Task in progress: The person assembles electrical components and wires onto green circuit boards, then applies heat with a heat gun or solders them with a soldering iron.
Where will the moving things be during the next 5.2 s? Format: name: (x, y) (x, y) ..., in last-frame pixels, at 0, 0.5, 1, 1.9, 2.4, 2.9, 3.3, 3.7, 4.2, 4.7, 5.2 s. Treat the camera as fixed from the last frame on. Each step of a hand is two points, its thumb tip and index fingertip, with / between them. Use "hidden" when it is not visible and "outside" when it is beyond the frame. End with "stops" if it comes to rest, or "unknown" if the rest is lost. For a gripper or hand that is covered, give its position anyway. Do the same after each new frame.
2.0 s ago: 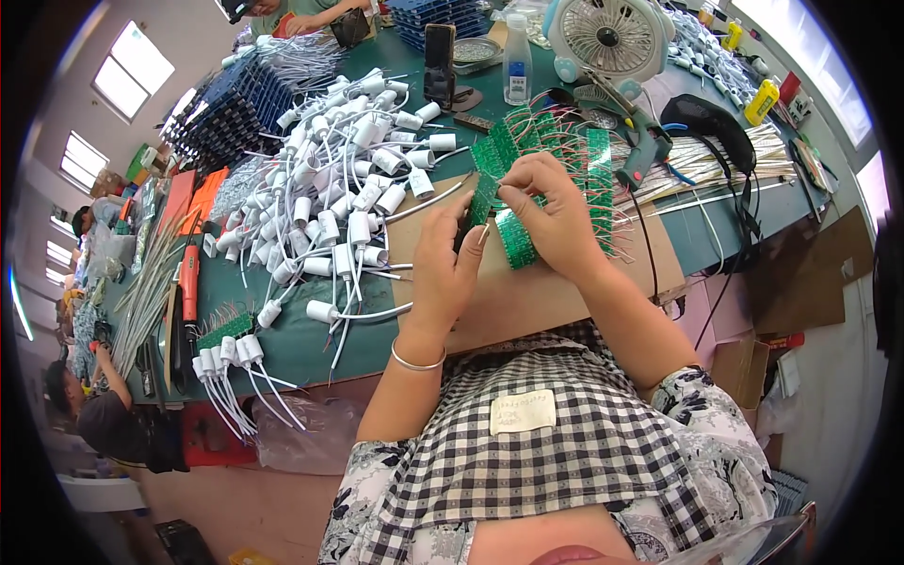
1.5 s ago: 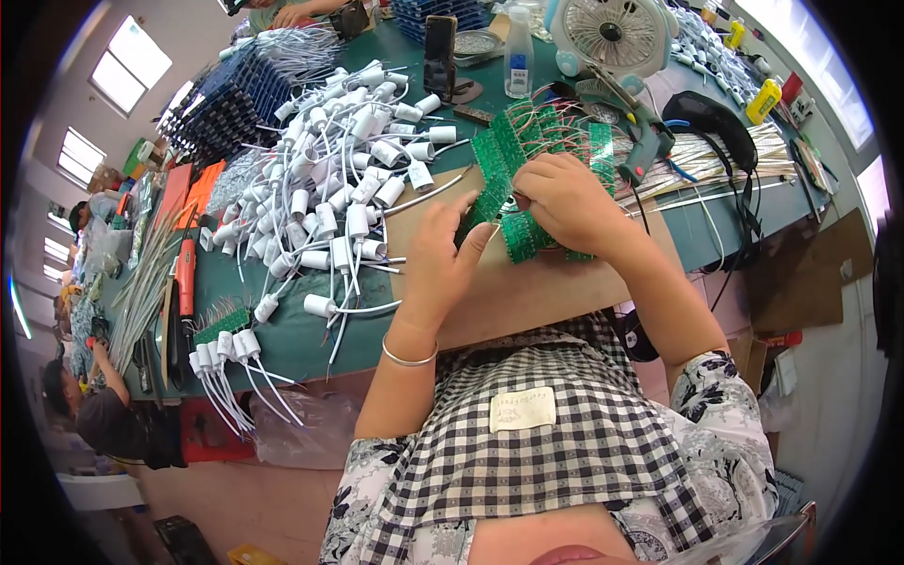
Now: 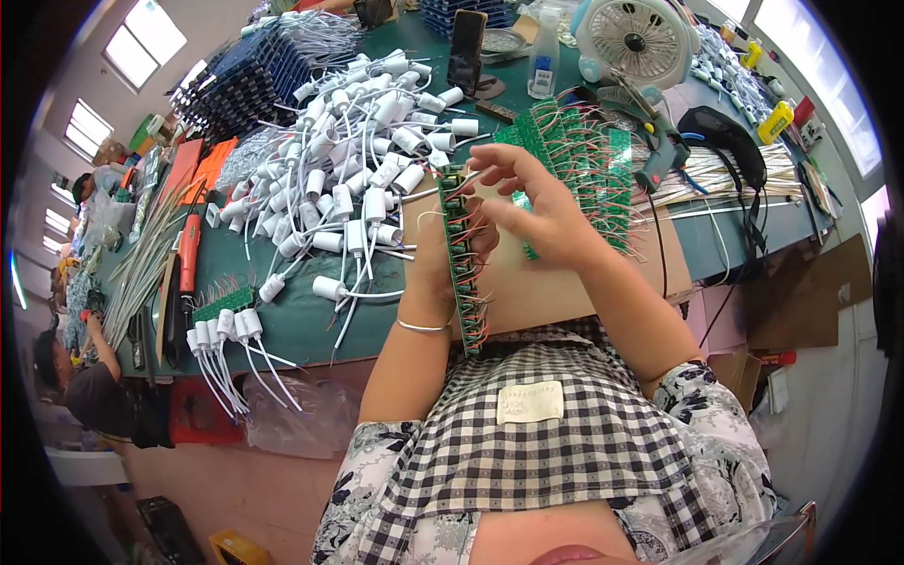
green circuit board strip with wires: (460, 258) (475, 254) (484, 247) (440, 259) (467, 263) (458, 234) (446, 251) (450, 249) (452, 249) (413, 252) (440, 242)
left hand: (456, 194)/(473, 184) (450, 182)/(478, 196) (455, 185)/(481, 195) (405, 186)/(434, 195) (435, 184)/(467, 202) (434, 173)/(445, 190) (420, 183)/(440, 192) (426, 183)/(443, 194) (424, 170)/(448, 187) (381, 184)/(405, 180) (402, 175)/(435, 188)
right hand: (492, 200)/(477, 152) (498, 229)/(498, 195) (479, 215)/(495, 187) (546, 172)/(549, 168) (472, 239)/(475, 215) (491, 219)/(505, 225) (480, 225)/(461, 222) (460, 261)/(461, 244) (470, 255)/(477, 258) (486, 247)/(469, 222) (480, 255)/(481, 253)

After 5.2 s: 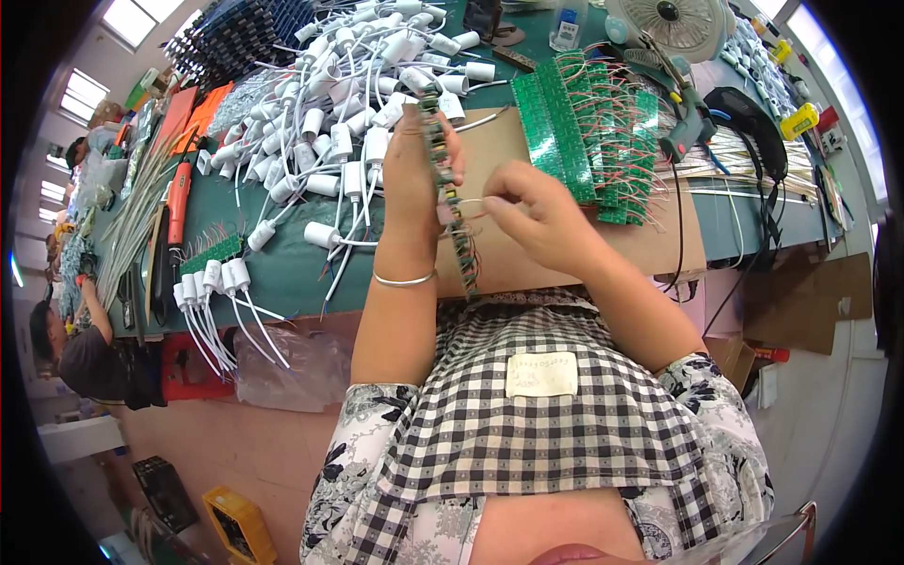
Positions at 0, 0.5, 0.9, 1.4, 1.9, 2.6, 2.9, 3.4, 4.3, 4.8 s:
green circuit board strip with wires: (446, 191) (434, 186) (440, 172) (398, 195) (441, 188) (428, 175) (453, 133) (403, 133) (460, 120) (519, 133)
left hand: (407, 115)/(443, 131) (374, 112)/(416, 123) (406, 98)/(422, 116) (370, 127)/(387, 120) (402, 106)/(439, 121) (367, 100)/(412, 108) (424, 122)/(474, 123) (362, 113)/(411, 115) (449, 116)/(452, 127) (520, 146)/(494, 138)
right hand: (490, 208)/(492, 206) (469, 220)/(456, 203) (471, 245)/(483, 234) (461, 215)/(432, 199) (486, 230)/(481, 223) (456, 241)/(462, 218) (480, 188)/(494, 188) (488, 234)/(497, 180) (524, 154)/(535, 142) (590, 102)/(593, 84)

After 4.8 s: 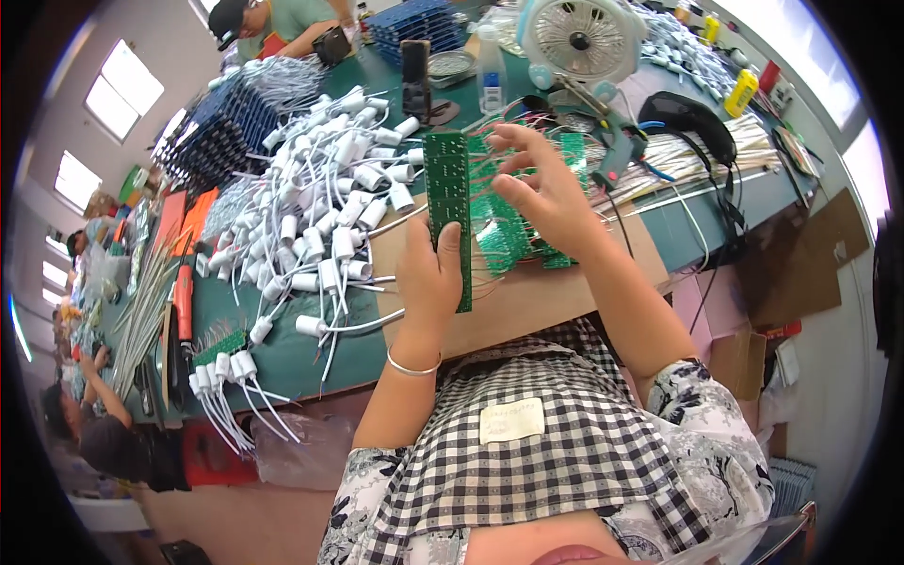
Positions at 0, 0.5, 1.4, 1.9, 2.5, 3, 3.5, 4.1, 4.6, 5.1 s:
green circuit board strip with wires: (449, 212) (487, 225) (496, 187) (504, 189) (521, 187) (513, 190) stops
green soldering gun: (619, 138) (619, 138) (619, 138) (646, 129) (682, 123) (701, 122) (719, 122) (575, 193) (521, 226) (650, 211)
stack of green circuit boards: (520, 212) (520, 212) (520, 212) (544, 202) (551, 193) (546, 219) stops
circuit board with white sockets attached: (222, 359) (222, 359) (222, 359) (222, 359) (222, 359) (222, 359) (220, 362) (231, 337) (203, 349) (206, 351)
left hand: (452, 223)/(434, 219) (476, 238)/(458, 235) (500, 205)/(466, 167) (512, 208)/(478, 170) (539, 204)/(495, 171) (329, 255)/(324, 237) (267, 343)/(232, 342) (228, 336)/(211, 329) (256, 346)/(239, 331) (351, 298)/(346, 269)
right hand: (501, 168)/(504, 149) (550, 147)/(555, 138) (620, 205)/(642, 186) (641, 142)/(635, 145) (673, 159)/(669, 157) unknown

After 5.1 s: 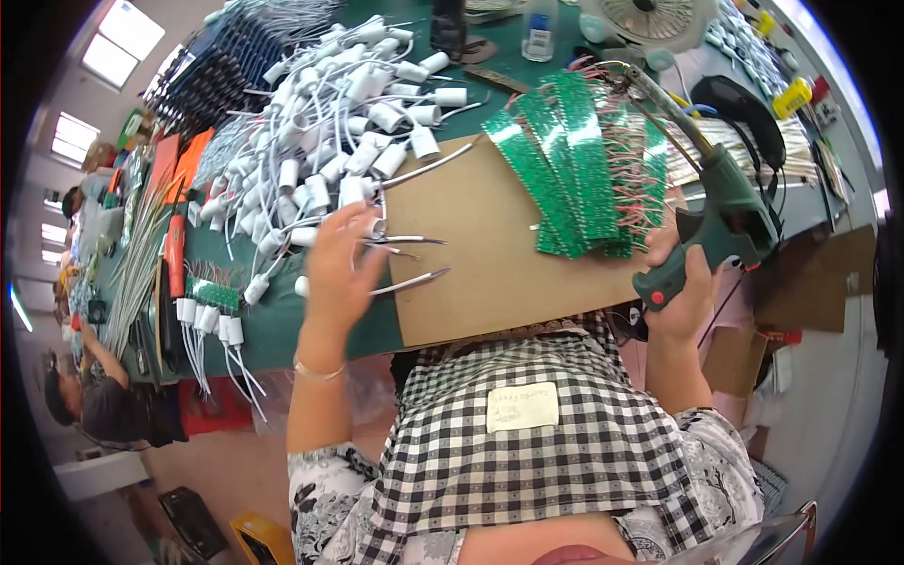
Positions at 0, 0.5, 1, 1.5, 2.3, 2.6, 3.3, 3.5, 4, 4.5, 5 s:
green circuit board strip with wires: (588, 155) (588, 161) (579, 170) (485, 269) (486, 252) stops
green soldering gun: (729, 205) (765, 229) (764, 236) (642, 224) (619, 213) (617, 212) (539, 250) (537, 248) (539, 243) (534, 242) (544, 232)
white socket with cable: hidden hidden hidden hidden (339, 206) (340, 202) (472, 300) (475, 303) (475, 303) (479, 304) (460, 267)
left hand: (379, 248)/(375, 214) (543, 145)/(591, 132) (550, 140)/(588, 136) (451, 284)/(479, 246) (308, 276)/(312, 255) (347, 211)/(333, 190) (486, 294)/(486, 291) (492, 300)/(492, 291) (495, 303)/(498, 294) (498, 303)/(496, 296) (471, 263)/(467, 254)
right hand: (691, 250)/(692, 218) (719, 264)/(716, 235) (727, 266)/(713, 252) (636, 281)/(617, 247) (620, 277)/(602, 266) (613, 290)/(597, 263) (508, 317)/(511, 286) (510, 303)/(511, 281) (512, 300)/(514, 274) (512, 293)/(517, 273) (520, 287)/(524, 270)

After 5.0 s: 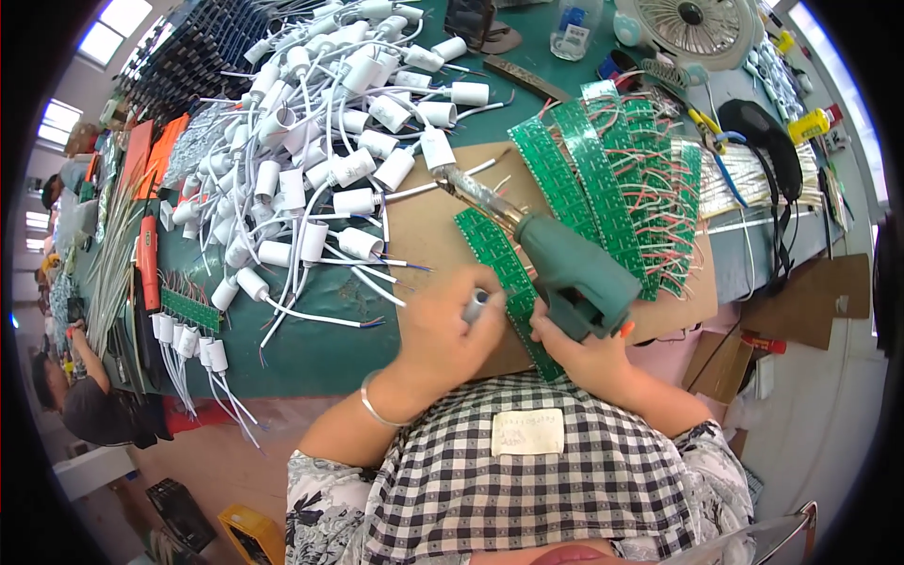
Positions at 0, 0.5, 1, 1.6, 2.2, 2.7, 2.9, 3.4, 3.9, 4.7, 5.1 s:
green soldering gun: (572, 271) (665, 308) (621, 324) (622, 332) (619, 336) (612, 331) (611, 332) (617, 335) (620, 334) (646, 313) (642, 312)
white socket with cable: (476, 302) (444, 243) (449, 248) hidden hidden hidden hidden hidden hidden hidden hidden
left hand: (490, 300)/(487, 290) (450, 238)/(446, 229) (447, 247)/(445, 238) stops
right hand: (540, 324)/(543, 305) (628, 348)/(626, 295) (591, 358)/(579, 336) (597, 366)/(592, 332) (593, 364)/(583, 342) (587, 365)/(578, 337) (587, 365)/(578, 336) (591, 368)/(583, 336) (591, 373)/(582, 349) (602, 360)/(595, 321) (605, 354)/(598, 309)

